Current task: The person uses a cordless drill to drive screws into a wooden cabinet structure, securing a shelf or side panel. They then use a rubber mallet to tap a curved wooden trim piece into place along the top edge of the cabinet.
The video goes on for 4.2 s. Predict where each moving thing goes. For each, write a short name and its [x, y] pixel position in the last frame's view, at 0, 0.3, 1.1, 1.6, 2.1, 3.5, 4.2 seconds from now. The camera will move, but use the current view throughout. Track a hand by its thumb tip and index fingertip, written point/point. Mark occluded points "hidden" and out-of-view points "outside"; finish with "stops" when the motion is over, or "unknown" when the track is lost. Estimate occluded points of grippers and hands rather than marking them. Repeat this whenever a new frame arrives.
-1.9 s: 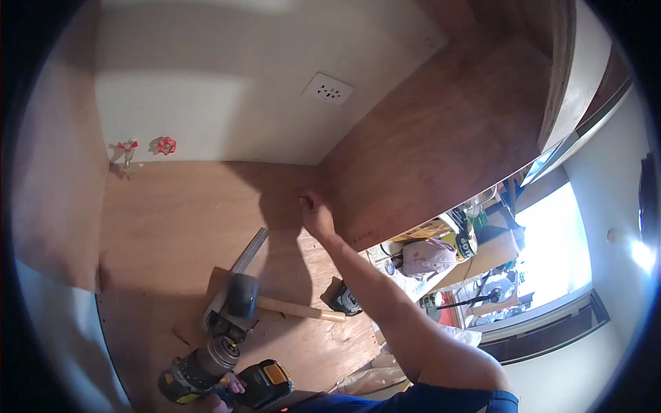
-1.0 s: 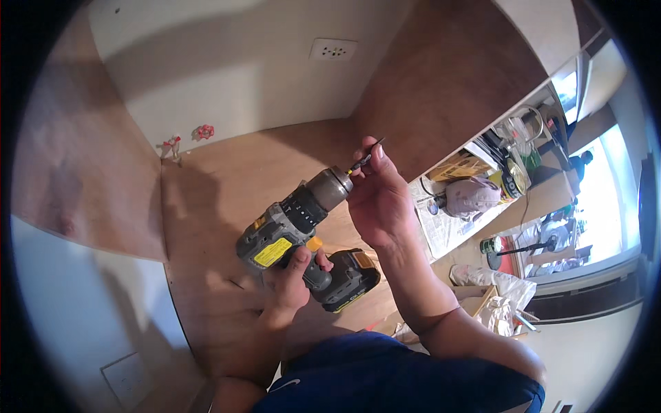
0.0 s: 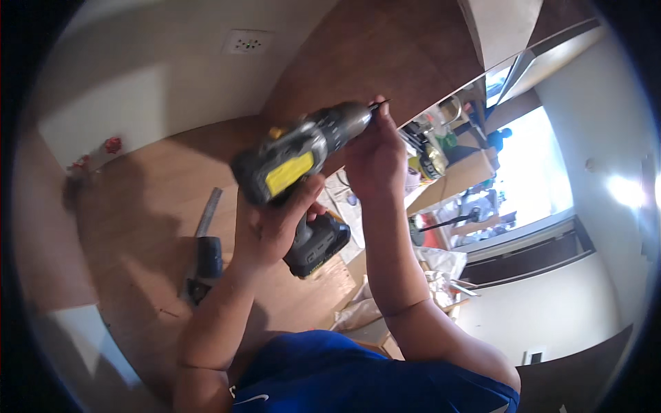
grey and yellow cordless drill: [294, 163] [377, 83] [397, 84] [400, 106] [403, 103] [414, 109] [412, 106]
left hand: [314, 180]/[312, 166] [405, 100]/[392, 81] [421, 102]/[412, 93] [418, 125]/[414, 115] [418, 118]/[415, 107] [406, 114]/[430, 111] [389, 114]/[430, 110]
right hand: [387, 105]/[376, 96] [460, 77]/[445, 65] [480, 71]/[458, 52] [483, 74]/[471, 71] [484, 72]/[476, 70] [551, 61]/[555, 50] [543, 33]/[535, 21]

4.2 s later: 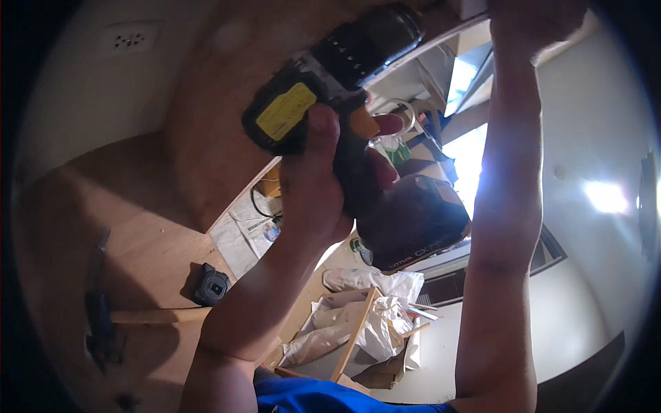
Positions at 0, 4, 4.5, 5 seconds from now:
left hand: [272, 111]/[361, 102] [348, 114]/[372, 132] [345, 115]/[372, 124] [354, 113]/[361, 138]

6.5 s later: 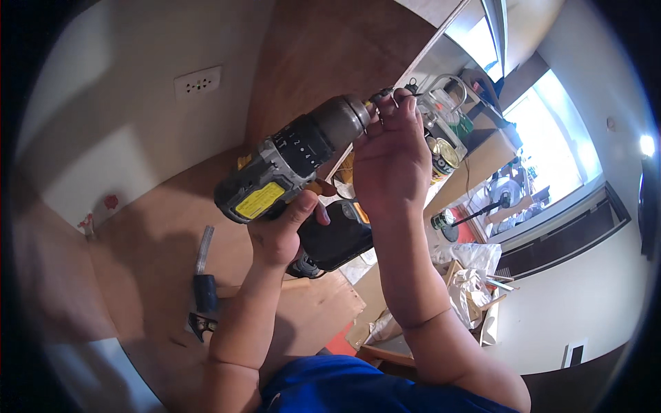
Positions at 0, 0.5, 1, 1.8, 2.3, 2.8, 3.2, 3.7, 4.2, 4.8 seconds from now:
grey and yellow cordless drill: [289, 170] [293, 152] [329, 117] [334, 114] [331, 106] [325, 100] [317, 96] [312, 93] [314, 89] [312, 81]
black screw: [411, 96] [392, 67] hidden hidden hidden [423, 22] [423, 22] [423, 22] [423, 22] hidden
left hand: [313, 195]/[306, 162] [318, 173]/[312, 149] [352, 135]/[360, 126] [360, 130]/[361, 124] [362, 118]/[365, 110] [350, 115]/[350, 100] [346, 115]/[339, 89] [336, 110]/[330, 94] [341, 104]/[336, 90] [339, 100]/[335, 89]
right hand: [422, 105]/[404, 96] [406, 78]/[388, 67] [432, 35]/[418, 28] [440, 34]/[430, 32] [445, 36]/[436, 31] outside outside outside outside outside

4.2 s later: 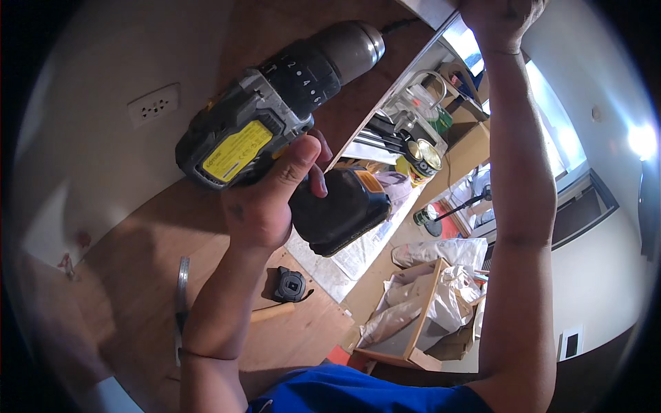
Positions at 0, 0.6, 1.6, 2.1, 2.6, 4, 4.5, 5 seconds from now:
grey and yellow cordless drill: [271, 119] [286, 103] [306, 86] [235, 224] outside outside outside outside
left hand: [306, 138]/[300, 115] [303, 133]/[298, 113] [307, 122]/[303, 101] [243, 218]/[239, 194] [247, 401]/[235, 389] outside outside outside

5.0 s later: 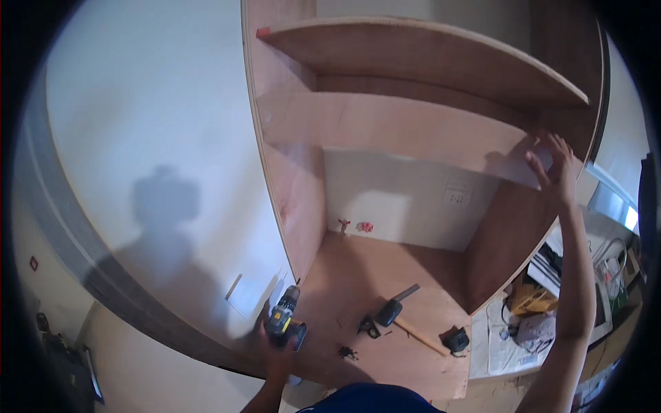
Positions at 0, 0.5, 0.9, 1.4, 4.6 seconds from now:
rubber mallet with wooden handle: [405, 325] [405, 325] [405, 325] [405, 325] [554, 37]
plywood shelf board: [429, 54] [429, 54] [429, 54] [424, 48] [479, 97]
left hand: [296, 338]/[276, 324] [381, 128]/[364, 107] [402, 143]/[385, 128] [349, 29]/[328, 8] [334, 82]/[314, 75]
right hand: [529, 156]/[541, 132] [515, 154]/[533, 130] [527, 155]/[545, 134] [539, 84]/[536, 68] [583, 80]/[579, 66]

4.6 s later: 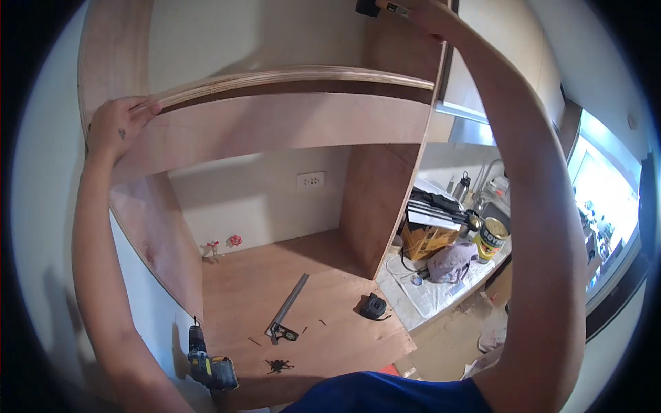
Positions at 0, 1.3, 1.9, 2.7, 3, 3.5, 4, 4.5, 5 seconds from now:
rubber mallet with wooden handle: [384, 6] hidden hidden [414, 35] [372, 33] [114, 136] [113, 137] [111, 156] [110, 153]
plywood shelf board: [299, 80] [256, 88] [290, 84] [253, 85] [248, 87] [214, 85] [201, 87] stops
left hand: [154, 108]/[138, 106] [144, 127]/[134, 105] [142, 123]/[134, 106] [195, 108]/[179, 88] [188, 112]/[172, 92] [194, 170]/[168, 103] [173, 152]/[175, 106] [172, 151]/[172, 103] [174, 151]/[170, 101]
right hand: [417, 36]/[413, 25] [360, 118]/[362, 115] [370, 77]/[368, 70] [459, 79]/[451, 66] [441, 89]/[435, 69] [182, 101]/[149, 93] [161, 120]/[138, 110] [168, 141]/[146, 126] [163, 138]/[148, 125]

